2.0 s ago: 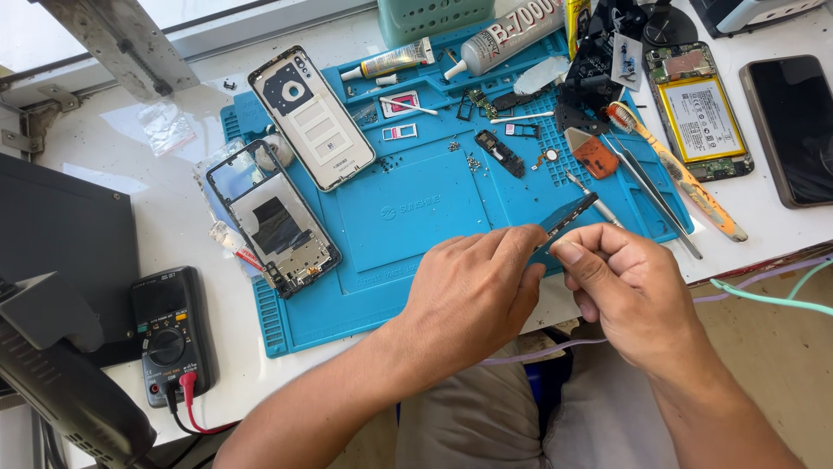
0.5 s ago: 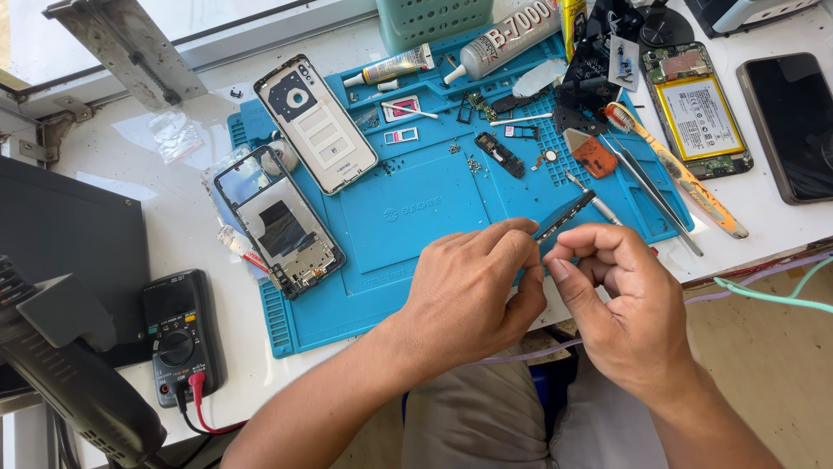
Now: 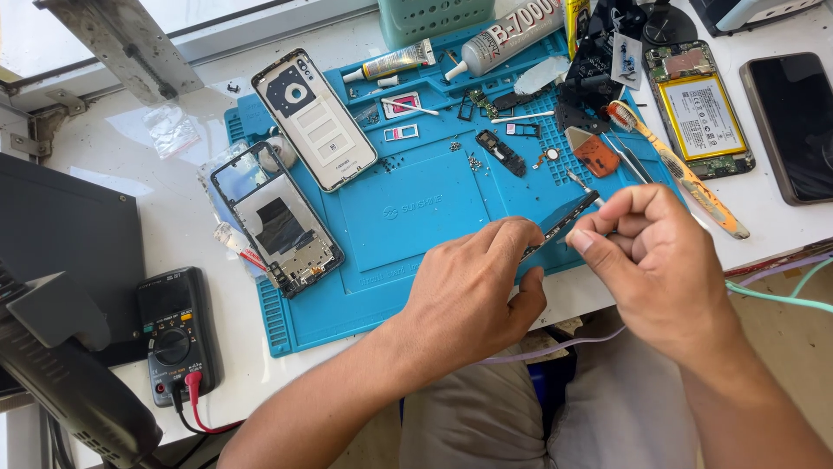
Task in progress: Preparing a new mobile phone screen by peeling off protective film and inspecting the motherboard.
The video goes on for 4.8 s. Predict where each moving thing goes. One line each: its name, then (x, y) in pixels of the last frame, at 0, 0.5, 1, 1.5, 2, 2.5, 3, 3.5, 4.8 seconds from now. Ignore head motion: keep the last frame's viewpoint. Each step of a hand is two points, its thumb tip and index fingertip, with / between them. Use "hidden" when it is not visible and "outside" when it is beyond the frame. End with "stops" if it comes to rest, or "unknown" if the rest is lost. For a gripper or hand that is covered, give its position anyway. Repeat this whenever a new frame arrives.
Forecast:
left hand: (534, 272)/(536, 243) (527, 256)/(541, 237) (525, 259)/(541, 242) (526, 261)/(541, 243) (525, 260)/(541, 243) (524, 260)/(540, 243) (525, 261)/(536, 250) (526, 259)/(536, 250) (519, 257)/(527, 259)
right hand: (578, 236)/(603, 221) (562, 234)/(602, 220) stops

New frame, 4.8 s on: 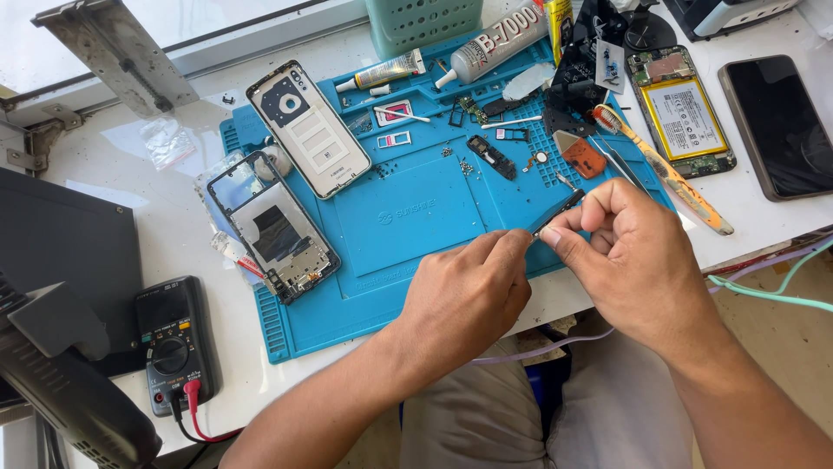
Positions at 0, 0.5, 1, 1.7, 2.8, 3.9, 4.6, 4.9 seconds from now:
left hand: (510, 257)/(518, 258) (508, 258)/(517, 259) (505, 258)/(515, 264) (506, 260)/(524, 256) (533, 269)/(539, 249) (536, 263)/(537, 247) (543, 272)/(544, 250) (543, 271)/(544, 248)
right hand: (549, 231)/(592, 232) (549, 229)/(596, 238) (551, 230)/(596, 243) (550, 229)/(593, 244) (559, 239)/(603, 251) (564, 237)/(595, 244) (564, 249)/(586, 194) (555, 250)/(562, 190)

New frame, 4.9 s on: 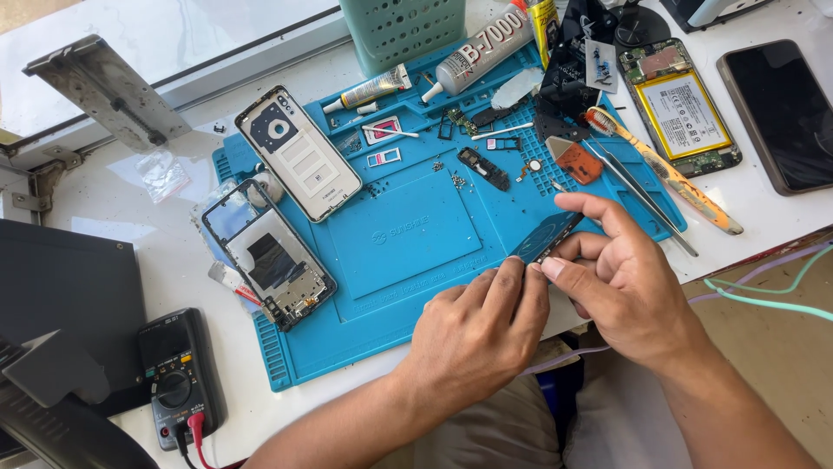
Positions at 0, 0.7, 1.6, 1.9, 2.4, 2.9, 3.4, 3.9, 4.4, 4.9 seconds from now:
right hand: (549, 265)/(553, 201) (549, 264)/(554, 221) (549, 259)/(553, 223) (551, 259)/(553, 225) (547, 265)/(553, 228) (548, 265)/(560, 226) stops

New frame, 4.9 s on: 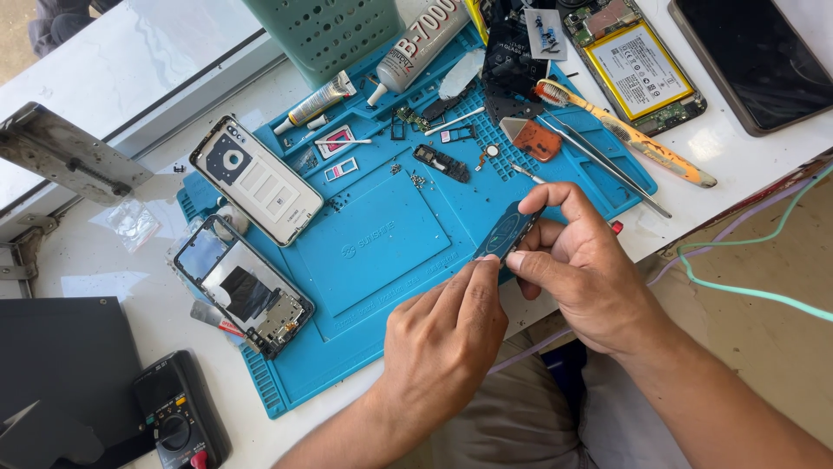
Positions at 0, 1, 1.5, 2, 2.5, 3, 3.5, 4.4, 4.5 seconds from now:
black phone with new screen: (500, 238) (501, 238) (495, 243) (483, 233) (490, 235) (493, 231) (498, 231) (488, 233) (491, 231)
left hand: (486, 290)/(492, 261) (481, 292)/(495, 262) (475, 277)/(470, 269) (463, 267)/(465, 247) (471, 273)/(472, 254) (470, 279)/(465, 257) (465, 282)/(467, 257) (462, 293)/(438, 223) (489, 312)/(447, 220)
right hand: (513, 257)/(523, 214) (511, 257)/(521, 215) (511, 244)/(498, 191) (521, 248)/(543, 182) (486, 234)/(533, 154) (516, 237)/(529, 160) (510, 256)/(527, 159) (469, 282)/(468, 202) (473, 274)/(467, 208)

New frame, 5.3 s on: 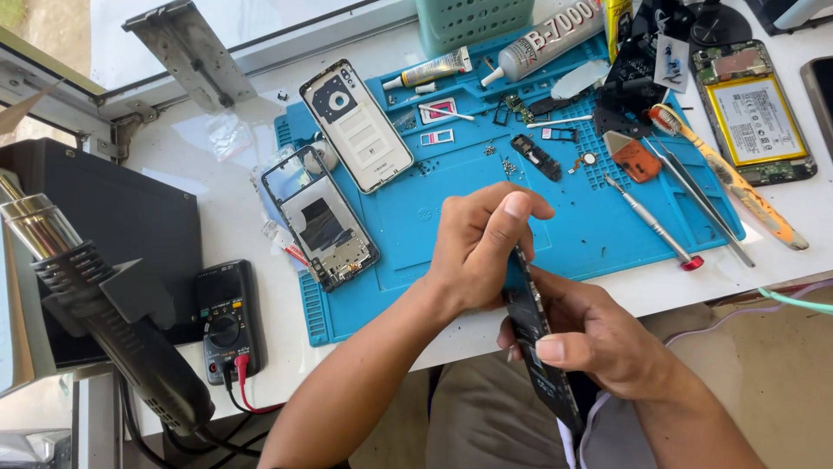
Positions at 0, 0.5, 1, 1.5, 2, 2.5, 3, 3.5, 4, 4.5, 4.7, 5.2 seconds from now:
black phone with new screen: (535, 332) (521, 347) stops
left hand: (521, 199)/(554, 220) (525, 219)/(543, 250) (526, 221)/(544, 251) (532, 224)/(545, 252) (533, 224)/(549, 253) (540, 225)/(551, 255) (544, 207)/(506, 256) (550, 205)/(512, 254) (555, 211)/(525, 247) (572, 229)/(534, 266) (572, 234)/(547, 261) (574, 236)/(552, 259)
right hand: (542, 342)/(495, 289) (547, 315)/(493, 280) (539, 318)/(493, 290) (540, 317)/(496, 293) (541, 319)/(496, 291) (544, 320)/(498, 293) (550, 306)/(497, 297) (550, 300)/(502, 303) (549, 306)/(494, 296) (550, 310)/(493, 311) stops

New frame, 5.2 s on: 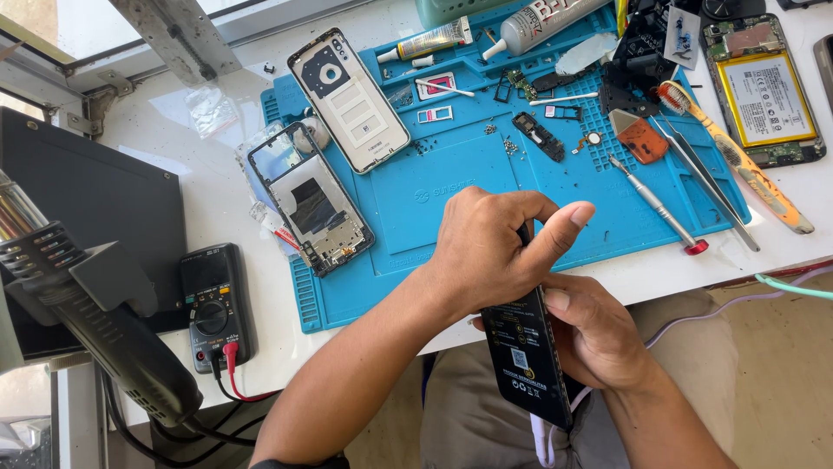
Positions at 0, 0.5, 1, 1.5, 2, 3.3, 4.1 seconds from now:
left hand: (583, 215)/(556, 240) (579, 213)/(545, 248) (579, 211)/(536, 249) (577, 211)/(533, 251) (580, 212)/(542, 248) (578, 219)/(553, 237) (568, 207)/(537, 236)
right hand: (551, 298)/(495, 293) (552, 292)/(495, 294) (551, 295)/(493, 296) (552, 292)/(496, 295) (551, 296)/(493, 297) (563, 295)/(529, 282) (596, 301)/(592, 327)

